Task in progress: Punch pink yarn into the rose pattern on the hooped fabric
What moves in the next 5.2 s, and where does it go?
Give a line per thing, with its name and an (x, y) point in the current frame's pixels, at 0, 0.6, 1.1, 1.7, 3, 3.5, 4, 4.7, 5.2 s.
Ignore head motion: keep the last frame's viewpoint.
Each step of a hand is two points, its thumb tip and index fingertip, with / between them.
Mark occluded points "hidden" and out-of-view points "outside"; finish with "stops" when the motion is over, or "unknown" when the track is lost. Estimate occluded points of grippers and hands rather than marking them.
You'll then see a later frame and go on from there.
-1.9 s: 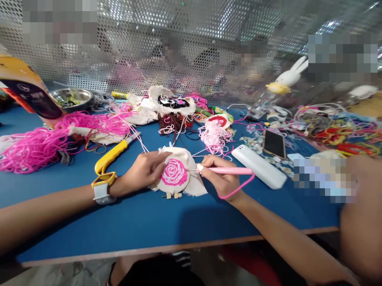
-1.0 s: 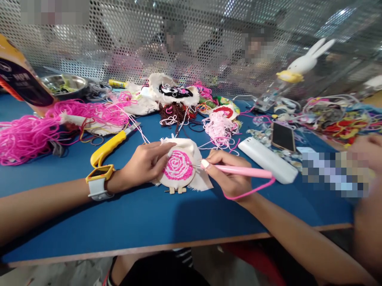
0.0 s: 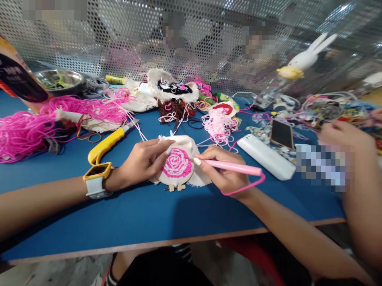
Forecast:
pink punch needle: (229, 166) (235, 157) (234, 166) (249, 175) (246, 176) (224, 178) (247, 181) (231, 173) (221, 177)
pink yarn strand: (248, 187) (250, 179) (255, 187) (269, 198) (265, 197) (245, 200) (268, 201) (255, 192) (241, 201)
right hand: (195, 164)/(199, 164) (333, 130)/(342, 136) (199, 159)/(203, 167) (207, 166)/(215, 175) (207, 168)/(214, 178) (197, 170)/(200, 177) (208, 171)/(217, 181) (200, 168)/(203, 176) (193, 170)/(200, 174)

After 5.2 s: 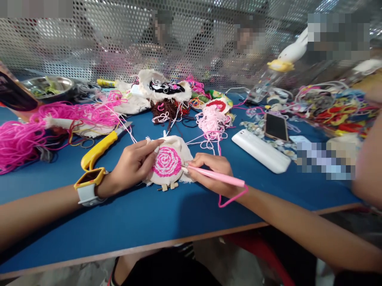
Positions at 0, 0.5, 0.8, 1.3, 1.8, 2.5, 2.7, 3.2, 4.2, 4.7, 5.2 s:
hooped fabric with pink rose: (167, 162) (167, 163) (167, 164) (167, 163) (168, 163) (168, 163) (169, 163) (164, 149) (163, 145) stops
pink punch needle: (214, 175) (209, 176) (230, 178) (218, 183) (227, 188) (227, 190) (220, 190) (199, 165) (212, 162) (211, 165) (195, 165)
pink yarn strand: (234, 198) (232, 196) (250, 199) (240, 205) (245, 207) (246, 207) (243, 212) (218, 188) (221, 183) (223, 186) (211, 183)
left hand: (156, 152)/(166, 143) (156, 153)/(167, 143) (155, 153)/(166, 143) (155, 153)/(165, 143) (156, 153)/(167, 143) (156, 153)/(167, 143) (156, 153)/(166, 143) (152, 142)/(158, 130) (153, 137)/(156, 129) (153, 137)/(155, 130) (156, 137)/(159, 131)
right hand: (187, 169)/(193, 173) (184, 170)/(190, 173) (196, 170)/(206, 177) (187, 173)/(195, 179) (192, 174)/(203, 183) (194, 177)/(203, 186) (189, 176)/(194, 183) (182, 164)/(185, 165) (194, 153)/(202, 164) (193, 156)/(199, 168) (181, 160)/(189, 168)

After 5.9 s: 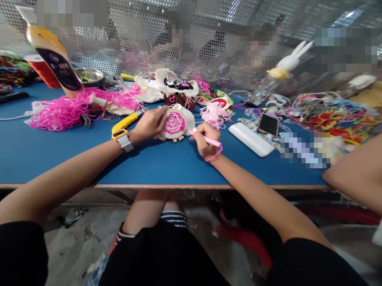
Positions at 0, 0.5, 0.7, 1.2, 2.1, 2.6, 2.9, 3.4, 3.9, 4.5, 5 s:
pink punch needle: (207, 138) (208, 141) (207, 142) (204, 139) (196, 141) (204, 145) (201, 142) (205, 140) (198, 137) (211, 138) (208, 137)
pink yarn strand: (215, 155) (215, 156) (215, 157) (213, 155) (206, 156) (216, 166) (212, 163) (221, 160) (207, 151) (226, 152) (221, 152)
right hand: (195, 130)/(198, 140) (197, 132)/(200, 142) (195, 135)/(199, 143) (189, 132)/(194, 141) (184, 135)/(188, 142) (191, 136)/(195, 145) (188, 134)/(193, 143) (192, 133)/(198, 142) (186, 132)/(192, 139) (195, 129)/(202, 140) (193, 131)/(199, 141)

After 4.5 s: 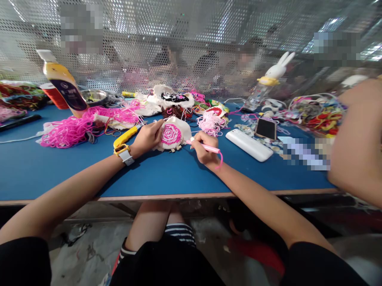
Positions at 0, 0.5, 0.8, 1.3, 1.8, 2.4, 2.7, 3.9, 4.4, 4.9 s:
pink punch needle: (206, 146) (203, 146) (191, 146) (204, 145) (191, 145) (206, 143) (203, 144) (199, 148) stops
pink yarn strand: (221, 160) (217, 159) (205, 157) (223, 154) (205, 148) (224, 144) (220, 146) hidden hidden hidden
right hand: (191, 139)/(198, 149) (188, 140)/(196, 150) (181, 143)/(186, 149) (189, 139)/(196, 148) (180, 143)/(183, 145) (191, 138)/(194, 145) (186, 140)/(191, 146) (185, 142)/(189, 149) stops

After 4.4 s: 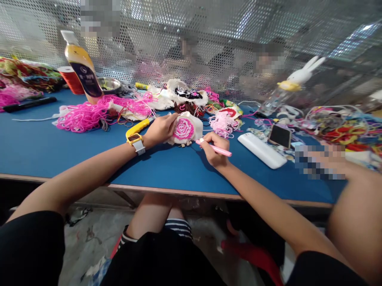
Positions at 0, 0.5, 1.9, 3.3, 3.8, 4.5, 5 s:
pink punch needle: (216, 149) (213, 148) (205, 148) (214, 150) (200, 146) (213, 150) (222, 132)
right hand: (200, 139)/(204, 148) (198, 140)/(202, 149) (192, 141)/(195, 147) (198, 141)/(201, 150) (189, 142)/(191, 146) (198, 142)/(202, 150) (213, 124)/(214, 123)

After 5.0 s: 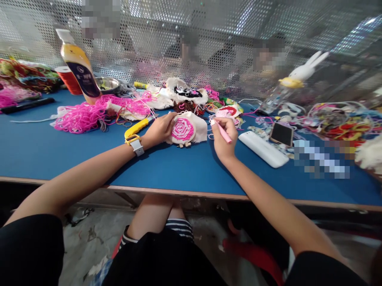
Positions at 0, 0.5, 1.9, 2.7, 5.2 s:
hooped fabric with pink rose: (183, 130) (182, 141) (181, 141) (181, 141) (193, 149)
pink punch needle: (222, 131) (219, 129) (187, 56) (272, 62) (173, 122)
pink yarn strand: hidden hidden (140, 60) (130, 53) hidden
left hand: (176, 120)/(179, 119) (176, 130)/(178, 130) (161, 27)/(156, 31) (93, 39)/(94, 47) (170, 120)/(167, 124)
right hand: (213, 123)/(214, 122) (212, 125)/(210, 120) (169, 55)/(179, 53) (255, 61)/(266, 61) (201, 133)/(199, 132)

